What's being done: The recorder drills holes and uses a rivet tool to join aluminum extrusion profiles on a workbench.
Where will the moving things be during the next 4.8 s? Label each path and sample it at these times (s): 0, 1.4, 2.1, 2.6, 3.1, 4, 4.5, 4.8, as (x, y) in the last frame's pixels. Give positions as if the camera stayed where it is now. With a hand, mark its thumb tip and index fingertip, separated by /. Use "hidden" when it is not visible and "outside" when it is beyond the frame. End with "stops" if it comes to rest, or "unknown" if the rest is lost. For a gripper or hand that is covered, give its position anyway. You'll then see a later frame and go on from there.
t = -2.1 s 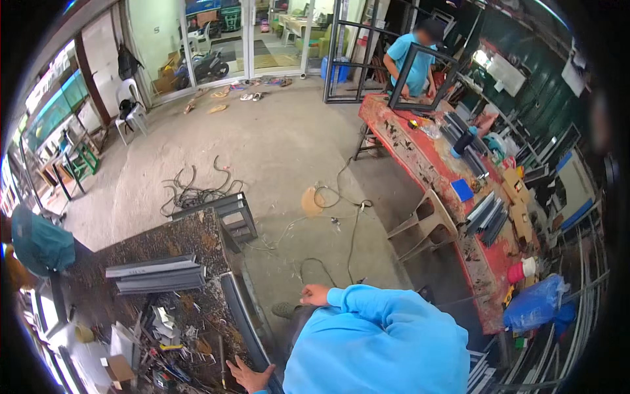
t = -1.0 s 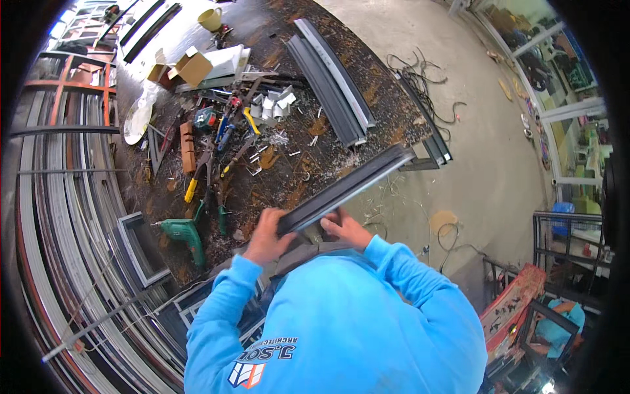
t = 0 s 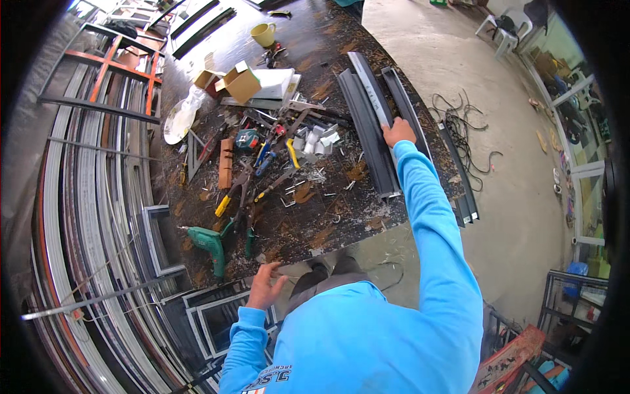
dark aluminum profile: (377, 103) (322, 262) (311, 256) (307, 257) (307, 257) (307, 257) (312, 257) (315, 256)
green electric drill: (209, 243) (206, 243) (208, 239) (208, 239) (211, 238) (185, 249) (196, 295) (200, 293)
left hand: (286, 279)/(278, 265) (230, 266)/(208, 253) (233, 247)/(200, 243) (231, 246)/(198, 243) (235, 246)/(203, 243) (199, 263)/(183, 252) (208, 317)/(200, 294) (210, 312)/(204, 290)
right hand: (385, 125)/(397, 124) (337, 268)/(317, 253) (313, 267)/(297, 250) (346, 219)/(352, 207) (341, 177)/(347, 166) (287, 278)/(275, 255) (286, 277)/(270, 261) (286, 276)/(271, 260)

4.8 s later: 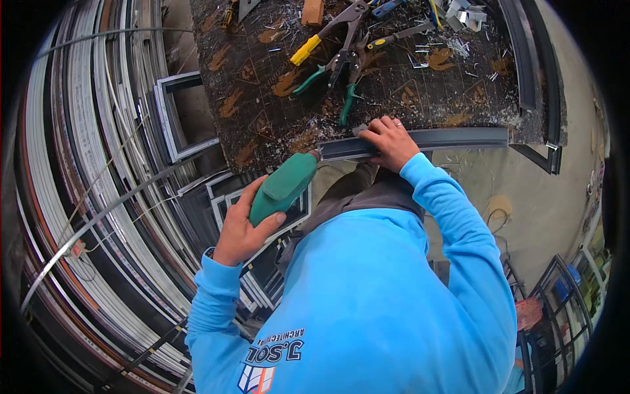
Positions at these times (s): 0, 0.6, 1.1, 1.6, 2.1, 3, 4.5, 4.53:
dark aluminum profile: (415, 141) (414, 139) (415, 139) (417, 141) (414, 139) (415, 139) (404, 141) (393, 141)
green electric drill: (283, 187) (275, 167) (290, 192) (313, 187) (285, 185) (304, 206) (247, 170) (255, 164)
left hand: (284, 217)/(268, 177) (266, 198)/(265, 156) (286, 223)/(278, 178) (293, 222)/(305, 175) (280, 216)/(267, 170) (297, 243)/(290, 197) (227, 218)/(213, 169) (237, 214)/(220, 164)
right hand: (376, 160)/(363, 134) (374, 160)/(361, 135) (373, 159)/(360, 134) (373, 159)/(363, 135) (371, 158)/(361, 136) (371, 159)/(361, 135) (439, 155)/(435, 126) (418, 154)/(412, 128)

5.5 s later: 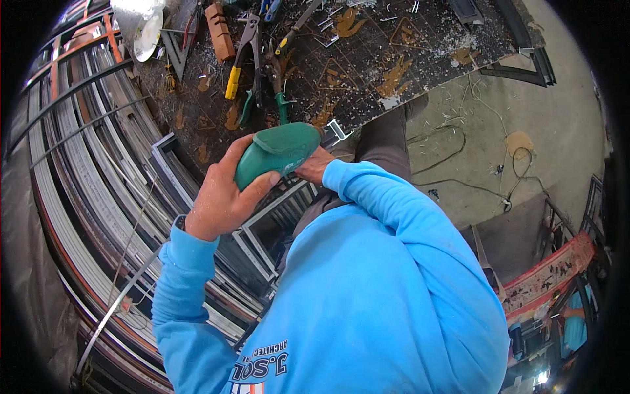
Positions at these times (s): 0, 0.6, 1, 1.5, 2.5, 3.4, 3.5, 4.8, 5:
dark aluminum profile: (281, 173) (318, 142) (268, 181) (321, 137) (321, 139) (283, 177) (283, 178) (409, 89) (423, 92)
green electric drill: (279, 155) (290, 180) (306, 191) (288, 183) (289, 170) (274, 152) (278, 155) (215, 145) (215, 145)
metal file with black and yellow handle: (299, 26) (299, 26) (299, 26) (299, 26) (299, 26) (299, 26) (299, 26) (303, 17) (289, 67)
left hand: (274, 177)/(259, 139) (280, 205)/(264, 167) (293, 232)/(297, 187) (285, 217)/(267, 165) (284, 199)/(268, 160) (257, 171)/(254, 145) (260, 169)/(258, 140) (310, 43)/(304, 28) (288, 85)/(286, 78)
right hand: (291, 165)/(275, 157) (291, 169)/(279, 158) (290, 163)/(285, 158) (290, 166)/(282, 156) (289, 169)/(284, 162) (299, 170)/(290, 161) (295, 165)/(284, 155) (380, 127)/(347, 114) (396, 128)/(362, 108)

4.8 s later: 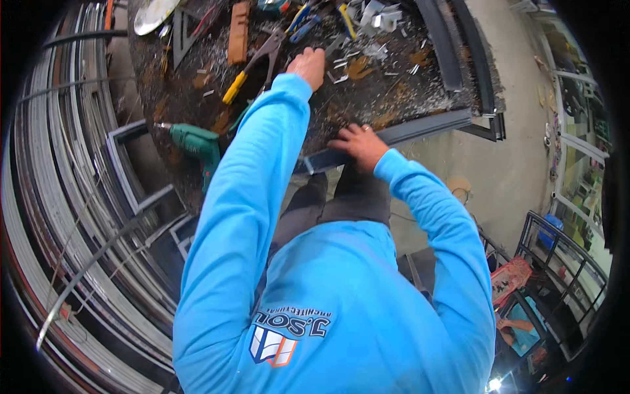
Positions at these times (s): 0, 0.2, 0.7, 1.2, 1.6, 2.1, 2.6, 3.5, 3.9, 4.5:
dark aluminum profile: (391, 136) (402, 141) (399, 140) (400, 140) (399, 140) (399, 138) (402, 139) (401, 135) (402, 136) (380, 33)
metal file with black and yellow handle: (329, 50) (313, 93) (296, 175) (288, 170) (312, 171) (307, 170) (302, 161) (298, 174) (299, 174) (266, 159)
left hand: (319, 74)/(319, 58) (298, 107)/(294, 100) (290, 189)/(287, 181) (276, 184)/(273, 176) (307, 176)/(303, 179) (301, 176)/(297, 181) (291, 169)/(288, 172) (290, 183)/(289, 176) (291, 182)/(291, 176) (262, 171)/(260, 164)
right hand: (357, 163)/(333, 146) (371, 166)/(347, 144) (372, 162)/(351, 143) (368, 162)/(350, 143) (367, 159)/(354, 141) (359, 163)/(350, 140) (358, 166)/(352, 143) (361, 161)/(352, 138) (361, 160)/(350, 137) (365, 66)/(383, 43)

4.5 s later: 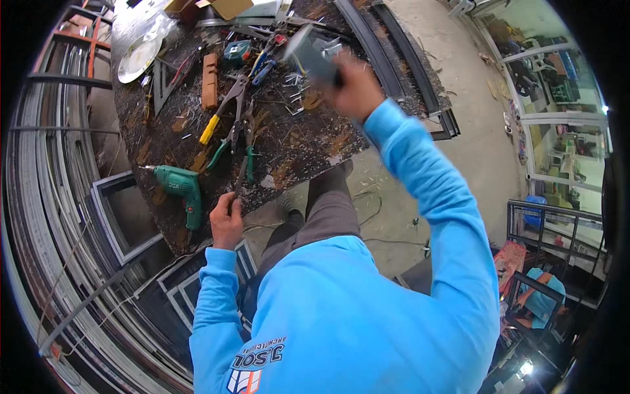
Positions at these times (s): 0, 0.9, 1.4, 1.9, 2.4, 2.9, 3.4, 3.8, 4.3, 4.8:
dark aluminum profile: (320, 59) (310, 141) (315, 140) (316, 138) (315, 137) (315, 137) (314, 136) (286, 111) (345, 150) (322, 171)
metal file with black and yellow handle: (240, 179) (256, 231) (274, 224) (265, 220) (275, 221) (268, 225) (232, 208) (216, 190) (198, 167) (198, 167)
left hand: (238, 201)/(237, 196) (250, 244)/(250, 242) (268, 234)/(269, 230) (262, 229)/(263, 226) (270, 232)/(270, 228) (266, 238)/(264, 236) (236, 220)/(232, 218) (190, 175)/(174, 168) (277, 215)/(275, 183) (261, 217)/(254, 191)
right hand: (312, 89)/(324, 67) (295, 137)/(302, 116) (277, 162)/(287, 160) (281, 162)/(290, 161) (279, 161)/(289, 160) (277, 159)/(288, 159) (282, 174)/(285, 159) (275, 126)/(257, 112) (388, 105)/(398, 104) (353, 154)/(356, 162)

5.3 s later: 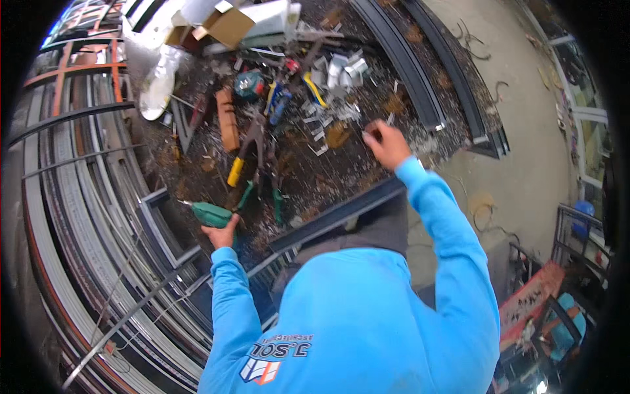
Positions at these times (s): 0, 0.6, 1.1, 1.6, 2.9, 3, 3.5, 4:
dark aluminum profile: (346, 211) (346, 211) (346, 211) (346, 211) (348, 204) (346, 206) (332, 222) (332, 222)
green electric drill: (213, 215) (189, 258) (187, 221) (201, 204) (197, 233) (220, 230) (229, 220) (229, 218)
left hand: (235, 215)/(203, 221) (192, 278)/(178, 251) (203, 242)/(181, 214) (226, 218)/(198, 205) (197, 264)/(181, 230) (219, 260)/(202, 216) (234, 249)/(220, 212) (233, 245)/(223, 216)
right hand: (366, 134)/(372, 130) (358, 112)/(362, 106) (321, 136)/(315, 118) (319, 115)/(316, 97) (410, 165)/(432, 154) (403, 176)/(424, 163) (377, 153)/(389, 140) (379, 119)/(384, 114)

